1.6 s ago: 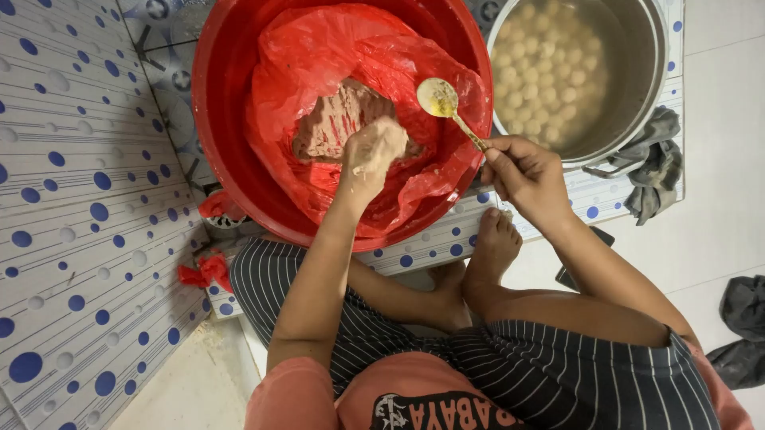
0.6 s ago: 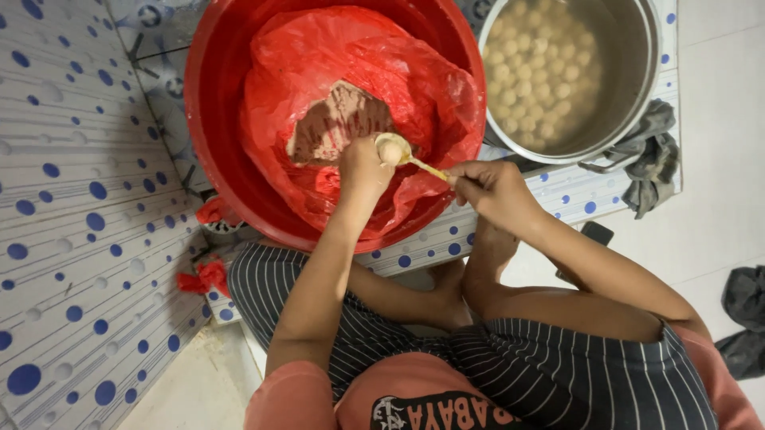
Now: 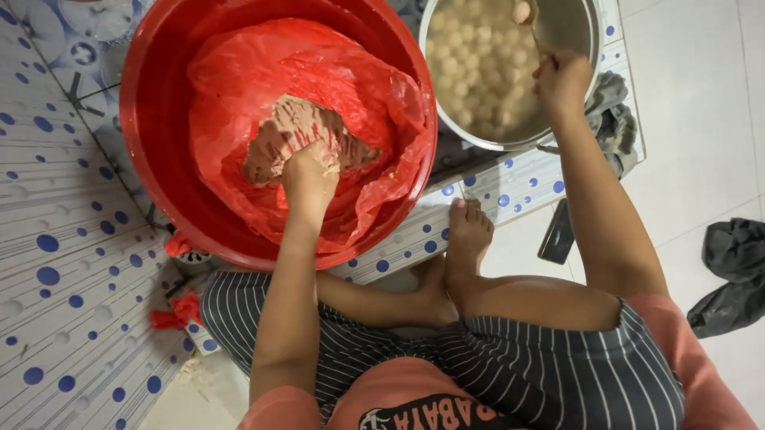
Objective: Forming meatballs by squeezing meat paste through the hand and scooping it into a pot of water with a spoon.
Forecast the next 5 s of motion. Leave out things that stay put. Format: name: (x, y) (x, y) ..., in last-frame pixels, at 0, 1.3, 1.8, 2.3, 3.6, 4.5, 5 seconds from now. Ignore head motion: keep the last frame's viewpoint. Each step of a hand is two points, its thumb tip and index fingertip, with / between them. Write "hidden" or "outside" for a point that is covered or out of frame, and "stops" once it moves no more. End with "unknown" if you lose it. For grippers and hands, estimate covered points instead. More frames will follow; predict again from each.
gold metal spoon: (532, 31) (526, 33) (521, 39) (558, 22) (525, 32) (525, 33) (517, 38)
handful of meat paste: (325, 160) hidden (288, 145) (301, 146) (327, 161) (308, 155) (325, 159)
left hand: (323, 164)/(322, 173) (300, 135)/(309, 109) (309, 164)/(298, 146) (313, 135)/(282, 108) (348, 142)/(334, 151) (303, 136)/(299, 151) (342, 144)/(329, 138)
right hand: (549, 56)/(535, 65) (548, 67)/(540, 64) (543, 73)/(536, 66) (575, 66)/(569, 55) (542, 71)/(536, 62) (544, 71)/(536, 61) (535, 77)/(526, 68)

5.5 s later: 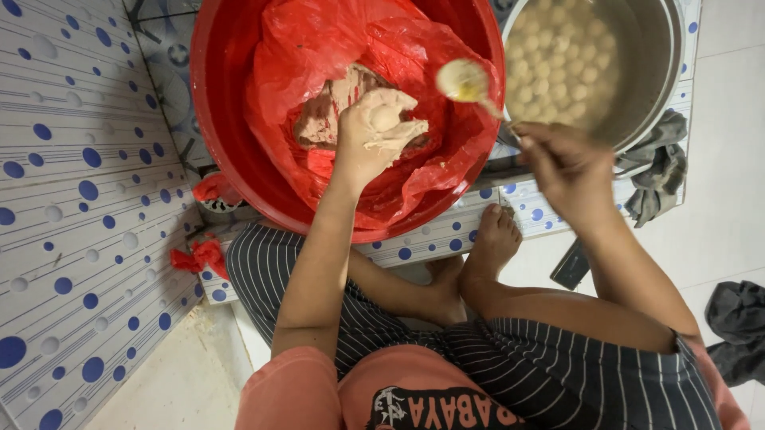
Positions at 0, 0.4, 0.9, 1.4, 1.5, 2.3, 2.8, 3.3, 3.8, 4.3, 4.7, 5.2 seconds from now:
gold metal spoon: (483, 102) (426, 110) (428, 141) (616, 84) (631, 83) (436, 149) (448, 150) (482, 120) (485, 114) (487, 113) (488, 110) (494, 104)
handful of meat paste: (392, 131) (397, 136) (390, 127) (382, 118) (383, 118) (397, 119) (369, 107) (387, 122) (398, 132) (396, 137) (391, 125) (385, 123)
pale meatball: (382, 117) (384, 118) (404, 127) (604, 57) (612, 70) hidden hidden hidden hidden hidden hidden hidden
left hand: (424, 129)/(408, 104) (419, 125)/(408, 111) (397, 135)/(398, 125) (397, 115)/(369, 123) (398, 114)/(370, 123) (415, 111)/(404, 94) (399, 98)/(382, 94) (384, 115)/(391, 115) (394, 117)/(398, 116) (423, 121)/(404, 124) (418, 117)/(409, 108) (416, 116)/(401, 124)
right hand: (523, 140)/(517, 128) (483, 149)/(465, 139) (468, 161)/(457, 157) (621, 110)/(612, 105) (637, 117)/(627, 118) (466, 167)/(454, 162) (484, 170)/(472, 162) (518, 148)/(508, 151) (520, 144)/(510, 136) (524, 143)/(514, 135) (522, 140)/(511, 134) (530, 139)/(519, 129)

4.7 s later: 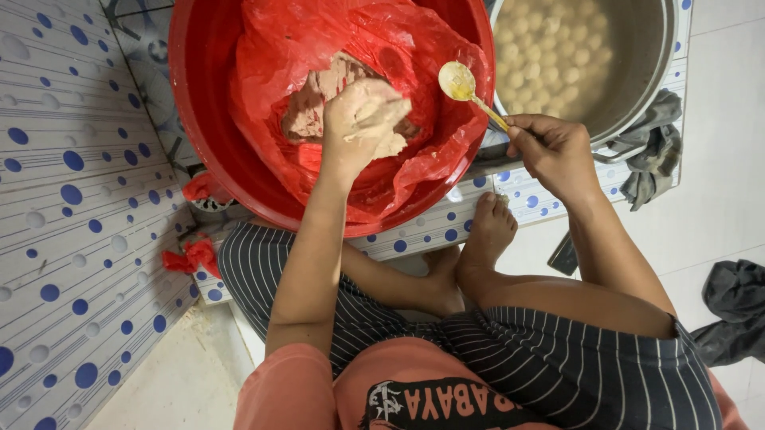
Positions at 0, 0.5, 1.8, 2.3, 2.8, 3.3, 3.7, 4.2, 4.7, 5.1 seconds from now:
gold metal spoon: (476, 100) (481, 94) (462, 111) (559, 78) (430, 144) (441, 147) (451, 139) (458, 127) (463, 120) (466, 116)
handful of meat paste: (377, 119) (371, 117) (379, 115) (370, 113) (377, 119) (369, 104) (359, 111) (385, 123) (379, 111) (382, 119)
left hand: (403, 110)/(394, 101) (403, 109)/(388, 117) (395, 112)/(382, 117) (385, 104)/(374, 115) (401, 94)/(383, 95) (403, 97)/(384, 90) (402, 91)/(403, 79) (407, 108)/(395, 115) (406, 112)/(401, 93) (412, 113)/(393, 95)
right hand: (511, 130)/(500, 124) (518, 128)/(508, 119) (498, 144)/(489, 136) (570, 111)/(566, 105) (468, 164)/(457, 159) (475, 166)/(464, 165) (485, 163)/(475, 157) (494, 151)/(482, 146) (499, 145)/(489, 141) (505, 144)/(493, 141)

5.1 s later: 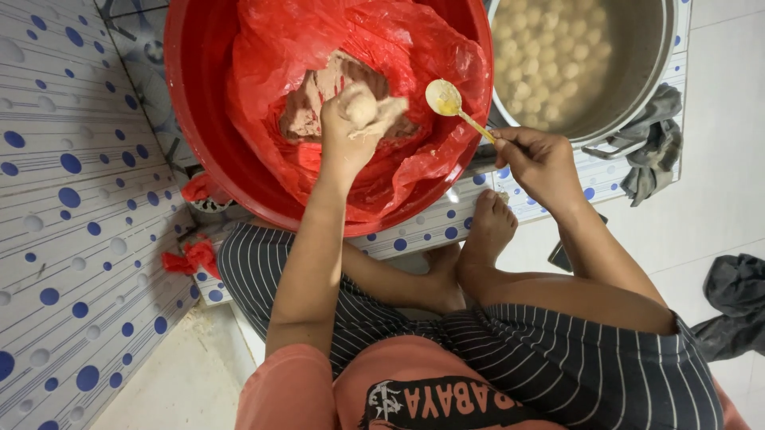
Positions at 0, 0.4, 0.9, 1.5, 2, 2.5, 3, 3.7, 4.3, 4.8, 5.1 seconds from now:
gold metal spoon: (463, 116) (463, 116) (467, 111) (471, 106) (435, 101) (410, 123) (522, 80) (452, 128) (443, 163) (448, 148) (452, 142)
pale meatball: (361, 109) (362, 108) (364, 108) (366, 108) (376, 112) (381, 114) (505, 56) hidden hidden hidden hidden
left hand: (408, 114)/(389, 96) (407, 114)/(391, 94) (404, 109)/(390, 108) (395, 107)/(387, 114) (408, 123)/(395, 99) (395, 130)/(393, 118) (384, 114)/(371, 120) (360, 75)/(368, 85) (407, 102)/(397, 96) (379, 101)/(384, 103) (415, 115)/(400, 96)
right hand: (501, 144)/(490, 140) (499, 142)/(490, 138) (505, 141)/(503, 161) (507, 135)/(504, 154) (491, 143)/(476, 127) (451, 152)/(436, 147) (542, 115)/(537, 110) (490, 153)/(480, 144) (485, 172)/(474, 172) (487, 165)/(477, 160) (490, 159)/(479, 155)

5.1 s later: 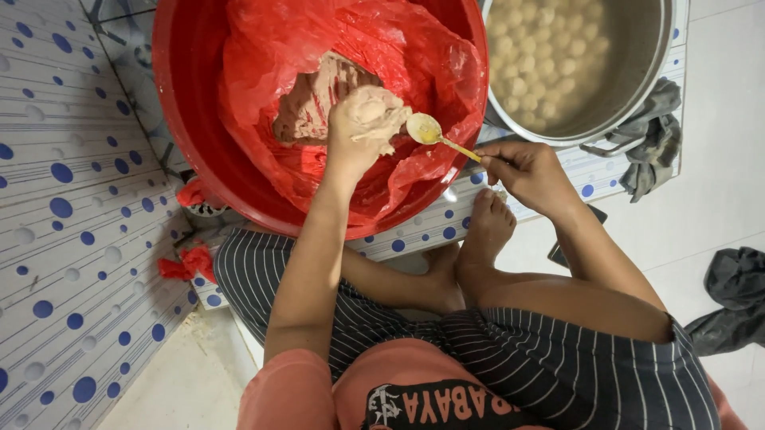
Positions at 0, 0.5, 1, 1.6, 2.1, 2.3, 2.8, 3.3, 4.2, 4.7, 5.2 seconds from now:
gold metal spoon: (446, 141) (454, 135) (456, 132) (459, 127) (465, 111) (467, 110) (442, 102) (410, 118) (515, 62) (465, 99) (443, 142)
handful of meat paste: (377, 116) (373, 120) (378, 127) (376, 129) (374, 115) (375, 129) (382, 130) (382, 135) (366, 114) stops
pale meatball: hidden hidden (363, 105) (360, 110) (360, 114) (360, 115) (373, 115) (372, 117) (495, 48) hidden hidden
left hand: (408, 115)/(392, 96) (389, 108)/(389, 105) (386, 105)/(375, 119) (408, 119)/(387, 118) (404, 118)/(384, 104) (407, 119)/(388, 100) (415, 124)/(398, 94) (403, 124)/(394, 120) (371, 108)/(358, 122) (388, 106)/(377, 100) (385, 95)/(389, 98)
right hand: (485, 158)/(474, 154) (492, 154)/(482, 151) (496, 152)/(484, 151) (500, 149)/(489, 146) (512, 140)/(500, 134) (511, 137)/(500, 131) (499, 147)/(486, 127) (465, 157)/(448, 144) (534, 91)/(530, 79) (507, 127)/(500, 137) (493, 154)/(481, 147)

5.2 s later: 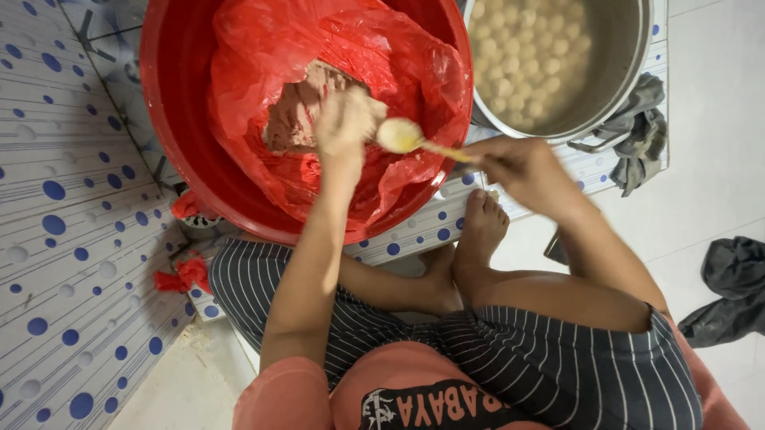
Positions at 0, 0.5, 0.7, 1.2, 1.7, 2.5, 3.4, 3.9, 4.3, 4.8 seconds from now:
gold metal spoon: (427, 146) (493, 79) (493, 76) (509, 66) (522, 43) (446, 92) (408, 141) (541, 77) (540, 64) (397, 258)
handful of meat paste: (351, 117) (351, 131) (345, 122) (351, 128) (361, 119) (371, 132) (358, 125) (345, 119) hidden hidden
pale meatball: hidden (336, 115) (336, 115) (336, 114) (346, 116) (363, 120) (384, 128) (523, 65) hidden hidden
left hand: (367, 102)/(371, 105) (374, 116)/(354, 112) (364, 108)/(362, 111) (369, 112)/(355, 114) (393, 122)/(375, 100) (400, 128)/(384, 100) (380, 130)/(373, 126) (353, 135)/(342, 104) (373, 123)/(369, 88) (394, 126)/(390, 123)
right hand: (476, 155)/(464, 148) (510, 91)/(504, 90) (517, 93)/(507, 87) (538, 95)/(529, 82) (547, 89)/(540, 76) (493, 136)/(483, 119) (457, 159)/(443, 153) (563, 103)/(556, 93) (575, 116)/(557, 91) (483, 287)/(473, 296)

